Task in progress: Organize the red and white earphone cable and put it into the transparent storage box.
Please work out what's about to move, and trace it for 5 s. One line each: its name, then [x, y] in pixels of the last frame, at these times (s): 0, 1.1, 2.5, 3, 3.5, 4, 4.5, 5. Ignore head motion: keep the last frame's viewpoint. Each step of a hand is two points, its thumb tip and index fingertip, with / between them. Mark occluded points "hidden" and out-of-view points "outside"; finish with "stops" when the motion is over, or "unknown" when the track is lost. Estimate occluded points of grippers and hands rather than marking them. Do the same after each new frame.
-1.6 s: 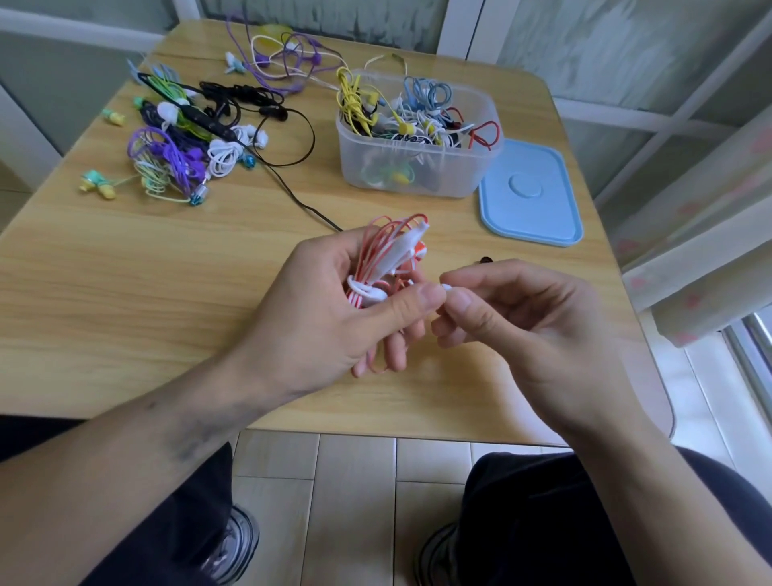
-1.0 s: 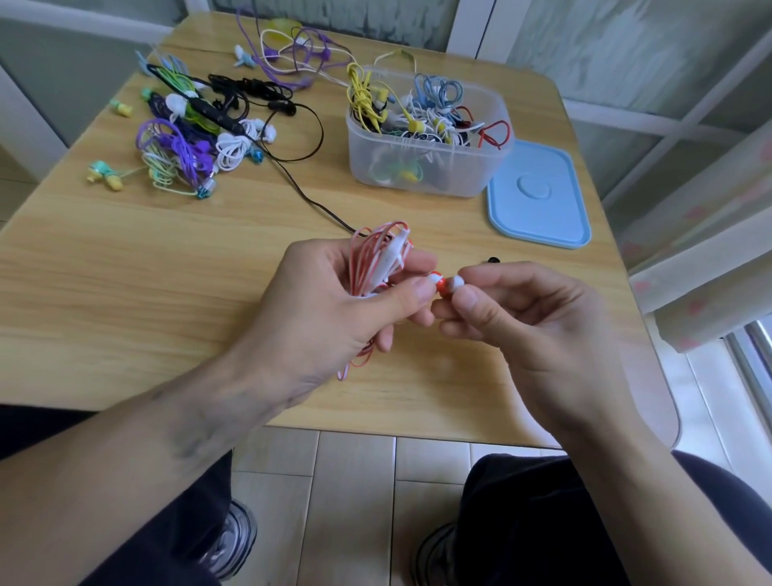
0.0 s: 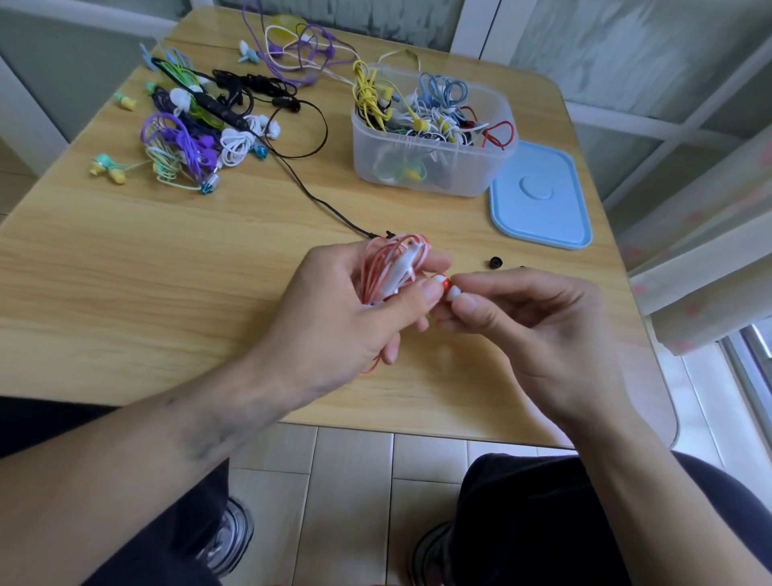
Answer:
red and white earphones: [391, 271] [414, 305] [391, 275] [401, 294] [405, 296] [408, 304] [397, 257] [393, 256]
white silicone ear tip: [454, 292] [473, 303] [464, 302] [473, 334] [471, 341] [458, 352] [457, 278] [442, 262]
left hand: [438, 282]/[445, 266] [464, 305]/[444, 307] [456, 306]/[453, 300] [465, 343]/[459, 329] [479, 348]/[476, 338] [465, 360]/[453, 353] [445, 280]/[434, 285] [437, 264]/[415, 279]
right hand: [459, 300]/[451, 278] [479, 323]/[443, 300] [462, 308]/[467, 294] [474, 357]/[481, 342] [475, 369]/[480, 340] [452, 363]/[461, 338] [456, 289]/[457, 287] [445, 263]/[423, 274]

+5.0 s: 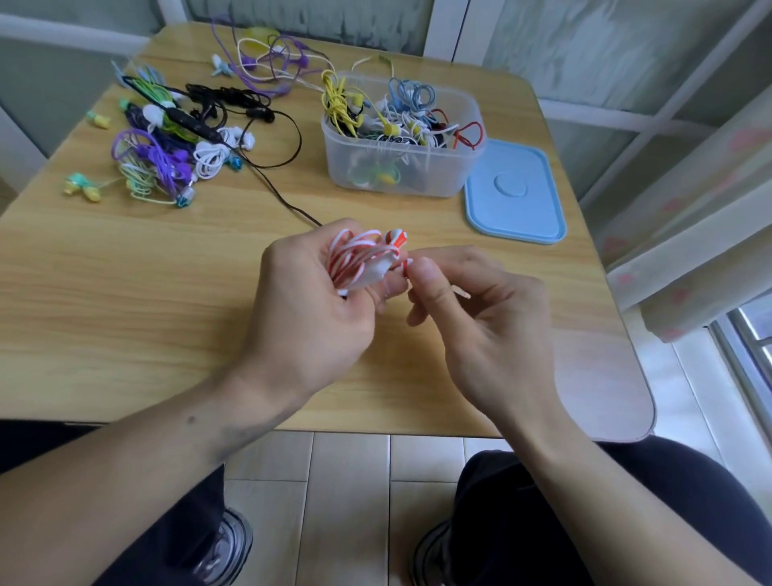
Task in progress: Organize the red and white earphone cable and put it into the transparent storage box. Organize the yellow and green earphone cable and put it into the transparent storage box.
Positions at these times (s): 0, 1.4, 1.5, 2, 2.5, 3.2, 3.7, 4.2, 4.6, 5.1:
red and white earphones: [363, 259] [352, 166] [363, 97] outside [455, 128] [442, 127] stops
yellow and green earphones: [137, 179] [137, 179] [137, 179] hidden hidden hidden [144, 181] [171, 173] [232, 166] [364, 243]
white silicone ear tip: [409, 262] [402, 173] hidden hidden hidden hidden hidden hidden hidden hidden
left hand: [407, 265]/[385, 280] [396, 183]/[391, 171] [400, 125]/[398, 101] outside [471, 123]/[463, 91] [214, 160]/[189, 118] [140, 197]/[145, 173] [200, 189]/[157, 188] [259, 167]/[272, 165] [389, 221]/[419, 251]
right hand: [413, 263]/[391, 275] [457, 211]/[452, 183] [481, 203]/[474, 183] [464, 195]/[458, 187] [470, 195]/[462, 186] [459, 203]/[450, 194] [446, 209]/[434, 202] [442, 213]/[431, 206] [425, 210]/[418, 198] [396, 251]/[397, 203]

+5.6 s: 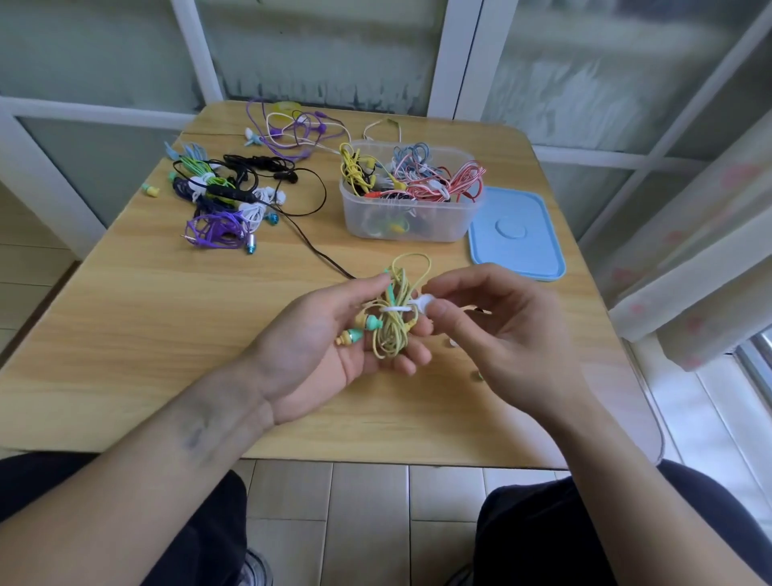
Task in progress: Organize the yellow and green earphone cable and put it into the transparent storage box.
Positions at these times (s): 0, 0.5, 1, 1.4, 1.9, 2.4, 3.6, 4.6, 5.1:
yellow and green earphones: [393, 314] [412, 321] [411, 313] [426, 329] [405, 338] [399, 366] [415, 367] [411, 399] [404, 387]
white silicone ear tip: hidden hidden hidden hidden hidden [517, 352] [450, 316] [451, 378] [438, 359]
left hand: [395, 282]/[433, 311] [420, 313]/[427, 281] [415, 298]/[418, 291] [441, 354]/[437, 326] [425, 308]/[427, 328] [419, 316]/[430, 336] [429, 327]/[440, 305] [437, 375]/[448, 359] [420, 357]/[432, 351]
right hand: [430, 306]/[432, 296] [438, 311]/[436, 294] [433, 313]/[438, 314] [486, 299]/[471, 308] [504, 337]/[501, 336] [519, 353]/[521, 353] [464, 334]/[452, 312] [451, 397]/[451, 381] [437, 373]/[439, 363]

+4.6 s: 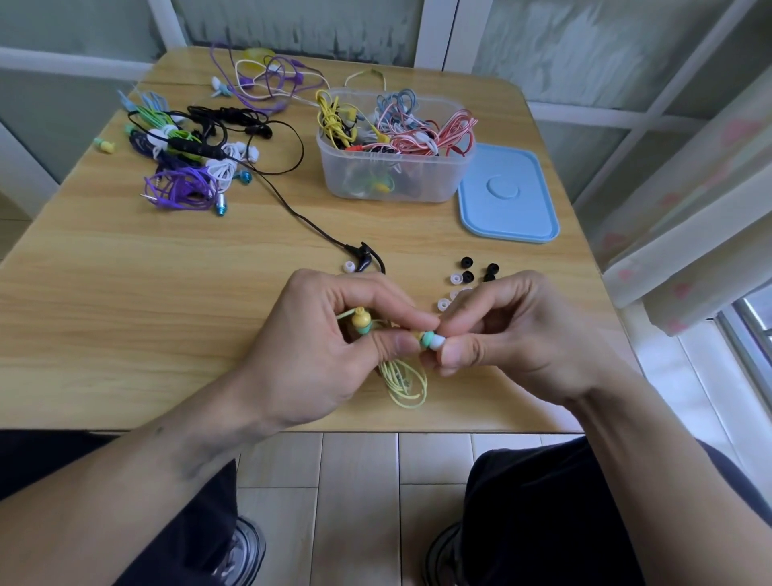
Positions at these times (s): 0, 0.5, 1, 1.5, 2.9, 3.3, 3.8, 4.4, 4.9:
yellow and green earphones: [396, 366] [388, 354] [396, 314] [400, 316] [426, 359] [418, 354] [416, 364] [419, 389] [433, 380]
white silicone ear tip: [438, 342] [424, 323] [434, 288] hidden [432, 289] [419, 284] [427, 293] hidden hidden
white silicone ear tip: hidden hidden hidden [492, 320] [454, 316] [436, 310] [438, 321] [432, 354] [441, 340]
left hand: [423, 339]/[435, 322] [406, 322]/[418, 315] [430, 305]/[394, 259] [389, 263]/[389, 292] [430, 327]/[445, 306] [422, 318]/[434, 293] [430, 330]/[438, 310] [439, 365]/[440, 355] [438, 342]/[455, 333]
right hand: [438, 363]/[438, 346] [423, 337]/[425, 327] [434, 299]/[437, 293] [518, 271]/[517, 261] [439, 330]/[455, 314] [439, 325]/[434, 297] [443, 335]/[448, 320] [435, 364]/[435, 346] [441, 342]/[442, 331]

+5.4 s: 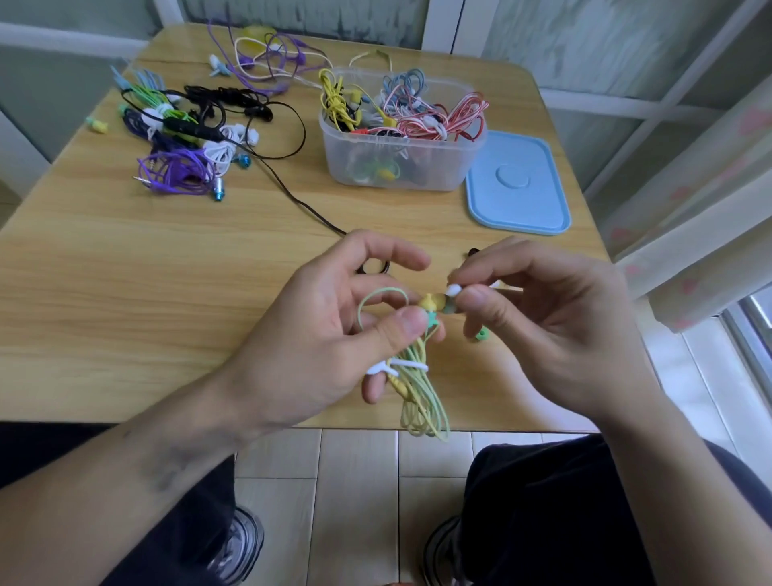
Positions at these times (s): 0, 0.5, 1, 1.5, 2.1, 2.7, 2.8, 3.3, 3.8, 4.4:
yellow and green earphones: [408, 362] [395, 351] [391, 346] [400, 338] [401, 359] [394, 366] [394, 373] [410, 341] [418, 174] [414, 87]
white silicone ear tip: [454, 290] [449, 294] [443, 304] [436, 303] [437, 320] [433, 337] [431, 339] [433, 293] [424, 118] [424, 61]
left hand: [431, 316]/[432, 272] [410, 283]/[433, 294] [415, 281]/[424, 286] [432, 298]/[417, 282] [424, 329]/[409, 319] [423, 338]/[409, 330] [421, 343]/[408, 335] [427, 306]/[407, 298] [417, 129]/[409, 100] [403, 73]/[397, 71]
right hand: [463, 291]/[456, 284] [458, 301]/[454, 294] [446, 316]/[445, 290] [443, 315]/[437, 292] [443, 329]/[432, 314] [445, 350]/[429, 336] [438, 351]/[433, 335] [435, 304]/[430, 284] [483, 204]/[485, 178] [479, 206]/[484, 191]

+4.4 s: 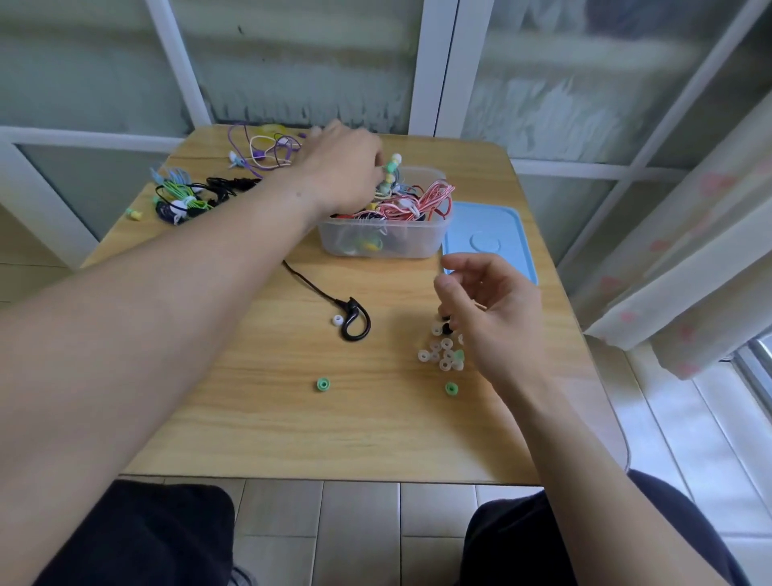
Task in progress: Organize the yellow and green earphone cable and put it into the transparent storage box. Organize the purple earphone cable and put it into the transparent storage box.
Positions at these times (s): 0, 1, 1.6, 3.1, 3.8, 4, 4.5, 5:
yellow and green earphones: [386, 181] [354, 200] [337, 186] [352, 199] stops
purple earphones: [194, 251] [194, 251] [194, 251] [302, 281] [365, 344] [350, 343] [344, 345] [357, 363]
white silicone ear tip: [397, 158] hidden [332, 171] hidden hidden hidden hidden hidden
left hand: [380, 168]/[377, 165] [342, 174]/[328, 188] [322, 188]/[339, 167] [305, 263]/[318, 262] [376, 338]/[388, 319] [393, 332]/[395, 321] [363, 311]/[382, 326] [390, 343]/[398, 334]
right hand: [441, 277]/[443, 265] [342, 219]/[346, 172] [358, 188]/[358, 192] [305, 303]/[324, 264] [390, 337]/[379, 315] [386, 342]/[377, 324] [501, 293]/[493, 288] [486, 357]/[482, 337]

